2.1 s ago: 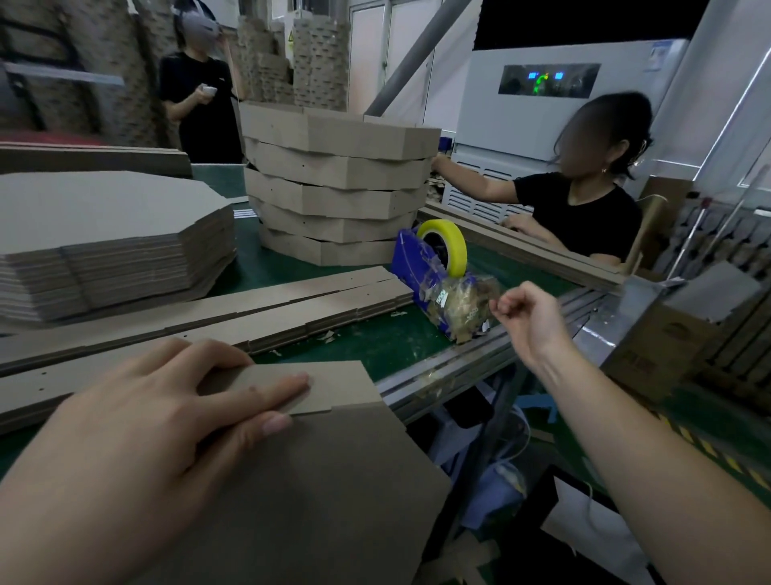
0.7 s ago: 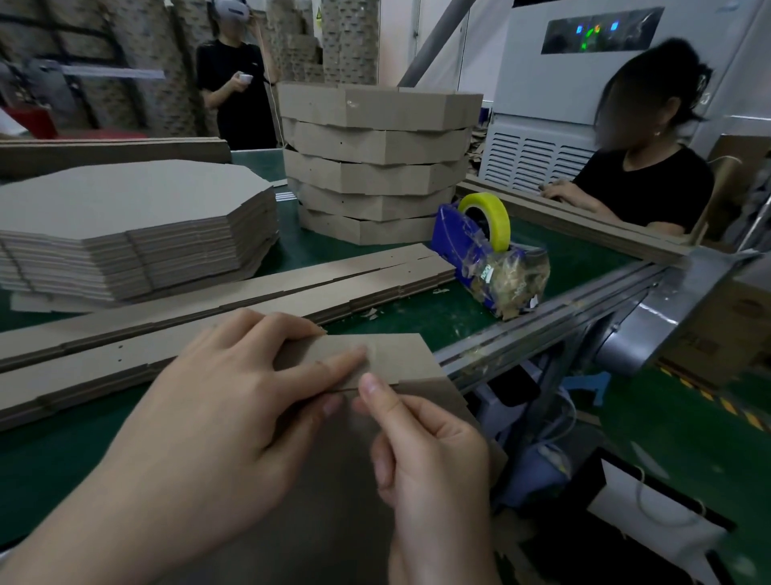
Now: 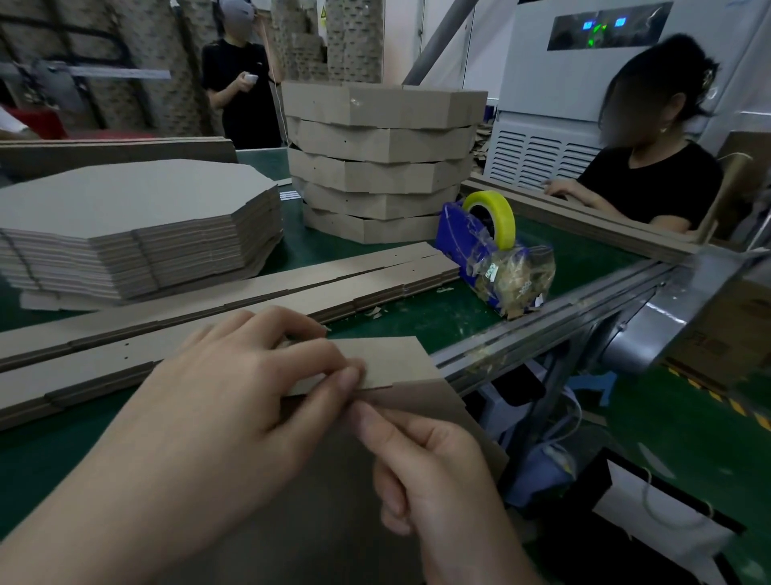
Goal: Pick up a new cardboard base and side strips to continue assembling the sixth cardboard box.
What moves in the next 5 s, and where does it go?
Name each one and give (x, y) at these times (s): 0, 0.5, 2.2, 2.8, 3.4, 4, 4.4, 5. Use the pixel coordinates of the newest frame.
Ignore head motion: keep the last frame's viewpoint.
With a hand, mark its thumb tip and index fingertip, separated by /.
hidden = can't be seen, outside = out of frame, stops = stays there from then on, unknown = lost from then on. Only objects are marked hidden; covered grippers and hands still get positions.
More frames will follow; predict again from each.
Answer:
partly assembled polygonal cardboard box: (325, 476) (318, 488) (340, 504) (321, 479) (319, 474) (317, 474) (317, 469) (320, 466)
piece of clear tape: hidden hidden hidden hidden hidden hidden (551, 260) (523, 295)
left hand: (355, 372)/(364, 383) (380, 393)/(363, 400) (361, 531)/(379, 431) (381, 405)/(395, 380) (382, 406)/(394, 385) (381, 408)/(393, 388) (377, 403)/(393, 383) (382, 404)/(381, 388)
right hand: (351, 427)/(315, 419) (372, 435)/(329, 441) (433, 371)/(422, 383) (474, 277)/(457, 283) (525, 229)/(535, 250) (527, 237)/(533, 241) (562, 248)/(583, 257) (524, 292)/(527, 297)

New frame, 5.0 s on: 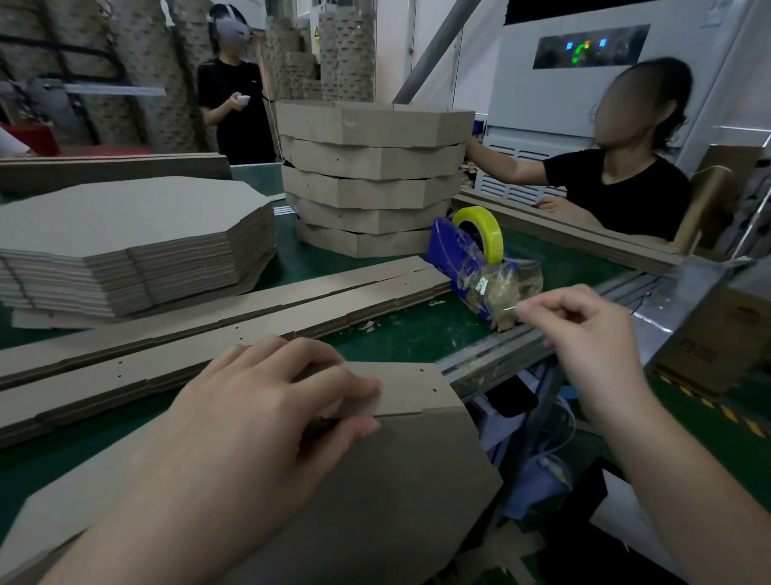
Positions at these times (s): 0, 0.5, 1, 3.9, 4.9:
partly assembled polygonal cardboard box: (313, 482) (308, 488) (310, 491) (363, 500) (263, 532)
piece of clear tape: (511, 309) (371, 415) (378, 418) hidden hidden
left hand: (374, 419)/(374, 403) (361, 450)/(357, 411) (353, 448)/(381, 402) (368, 472)/(388, 392) (332, 413)/(351, 382)
right hand: (512, 305)/(515, 311) (380, 438)/(360, 448) (376, 438)/(356, 465) (445, 321)/(430, 343) (455, 288)/(443, 289)

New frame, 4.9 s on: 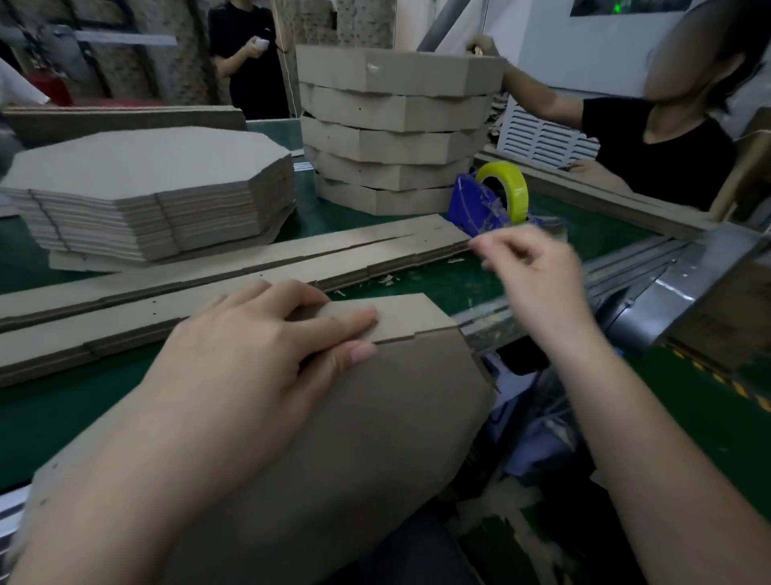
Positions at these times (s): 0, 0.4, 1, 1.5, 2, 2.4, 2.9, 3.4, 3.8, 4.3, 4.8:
partly assembled polygonal cardboard box: (301, 440) (302, 444) (311, 432) (330, 423) (333, 417) (323, 424) (320, 427) (317, 425) (312, 427) (333, 431) (361, 434)
piece of clear tape: hidden hidden (549, 226) (562, 252) (429, 312) (405, 330) (390, 361) (379, 351) hidden hidden hidden
left hand: (365, 339)/(379, 318) (371, 344)/(385, 319) (372, 343)/(386, 318) (375, 337)/(383, 316) (371, 344)/(378, 325) (361, 351)/(369, 329) (363, 356)/(380, 334) (388, 322)/(348, 351) (369, 365)/(350, 340) (441, 365)/(425, 343) (399, 418)/(405, 356)
right hand: (480, 239)/(468, 239) (544, 199)/(541, 222) (561, 212)/(563, 212) (569, 252)/(566, 265) (432, 330)/(409, 342) (409, 336)/(377, 355) (395, 345)/(367, 383) (362, 365)/(363, 406) (446, 353)/(437, 382) (487, 331)/(457, 305) (473, 325)/(455, 314)

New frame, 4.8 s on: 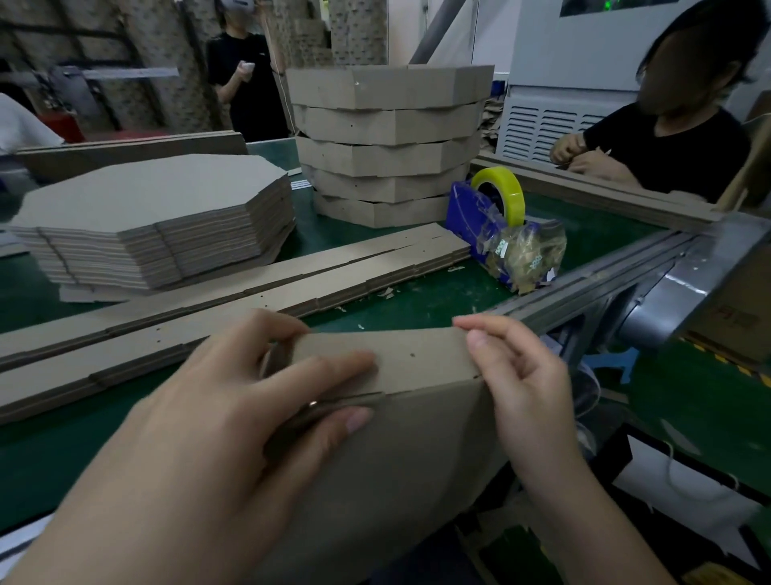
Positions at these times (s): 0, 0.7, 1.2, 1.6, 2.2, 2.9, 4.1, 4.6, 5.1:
partly assembled polygonal cardboard box: (355, 458) (329, 452) (326, 440) (321, 434) (321, 430) (326, 441) (310, 448) (261, 471) (131, 524)
piece of clear tape: hidden hidden hidden hidden (576, 269) (396, 365) (382, 378) hidden hidden
left hand: (386, 444)/(393, 377) (380, 384)/(389, 362) (376, 371)/(388, 355) (374, 367)/(387, 354) (369, 371)/(386, 350) (373, 393)/(361, 367) (382, 356)/(357, 375) (334, 381)/(313, 366) (164, 459)/(151, 371)
right hand: (468, 338)/(449, 327) (435, 348)/(420, 324) (549, 203)/(544, 218) (539, 214)/(536, 221) (584, 266)/(587, 284) (404, 374)/(383, 393) (374, 413)/(364, 438) (429, 360)/(405, 408) (219, 280)/(228, 301)

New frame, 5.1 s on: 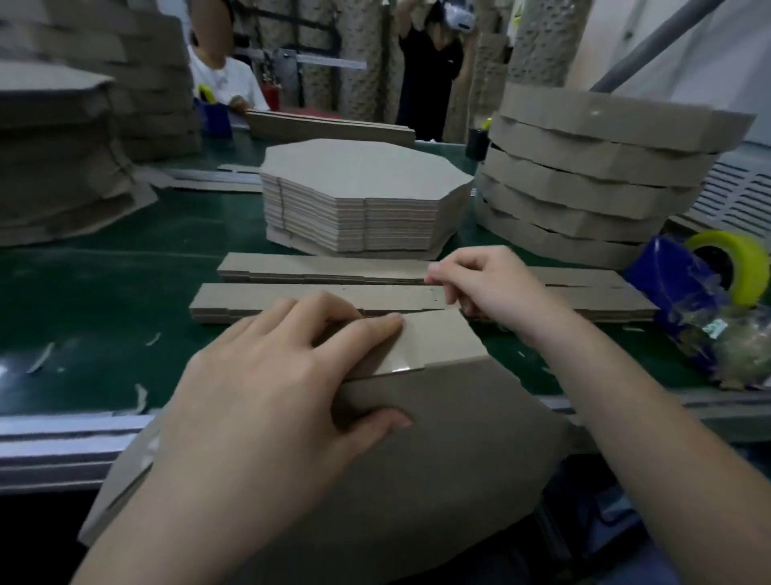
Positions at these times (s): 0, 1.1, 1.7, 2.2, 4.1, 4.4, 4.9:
partly assembled polygonal cardboard box: (361, 458) (300, 479) (334, 559) hidden hidden hidden (549, 507)
long cardboard side strip: (416, 270) (420, 250) (620, 187) hidden hidden hidden (681, 430)
left hand: (405, 417)/(390, 332) (319, 398)/(304, 348) (420, 462)/(317, 391) unknown
right hand: (426, 266)/(426, 287) (335, 267)/(337, 214) (478, 227)/(500, 124) unknown

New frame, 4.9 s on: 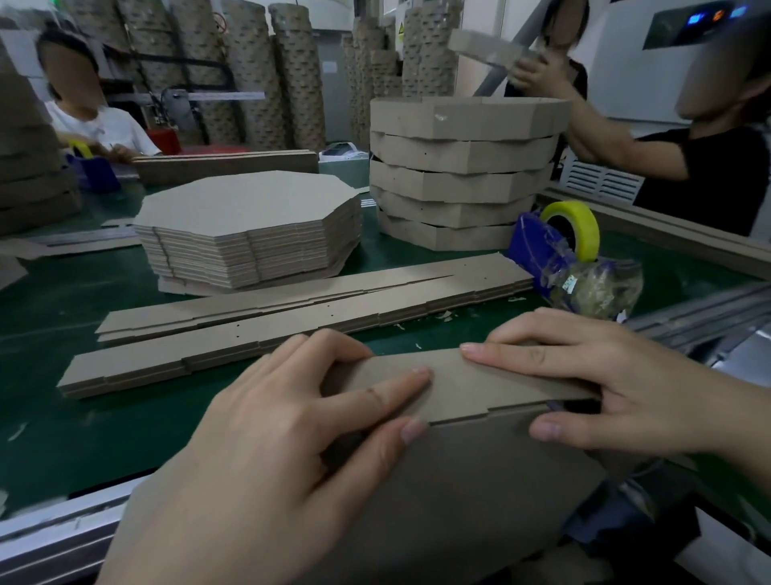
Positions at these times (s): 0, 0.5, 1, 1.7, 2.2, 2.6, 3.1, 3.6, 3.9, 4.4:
partly assembled polygonal cardboard box: (385, 489) (411, 469) (438, 454) (425, 438) (425, 431) (405, 441) (373, 471) (379, 474) (380, 468) (370, 454)
long cardboard side strip: (506, 386) (503, 382) (512, 375) (492, 372) (486, 366) (480, 364) (484, 372) (494, 375) (494, 376) (487, 366)
piece of clear tape: hidden hidden hidden hidden (636, 292) (617, 301) (447, 395) (445, 417) (443, 405) (453, 400)
left hand: (419, 423)/(443, 376) (413, 419)/(438, 369) (434, 392)/(451, 348) (428, 398)/(443, 369) (427, 397)/(447, 369) (431, 400)/(438, 381) (429, 406)/(424, 390) (430, 418)/(433, 374) (417, 418)/(443, 393) (467, 400)/(444, 412)
right hand: (516, 407)/(460, 337) (504, 400)/(459, 333) (511, 378)/(469, 318) (612, 260)/(607, 262) (655, 286)/(662, 296) (621, 303)/(623, 312) (406, 432)/(423, 437) (442, 420)/(422, 455) (445, 451)/(412, 451) (432, 432)/(434, 474)

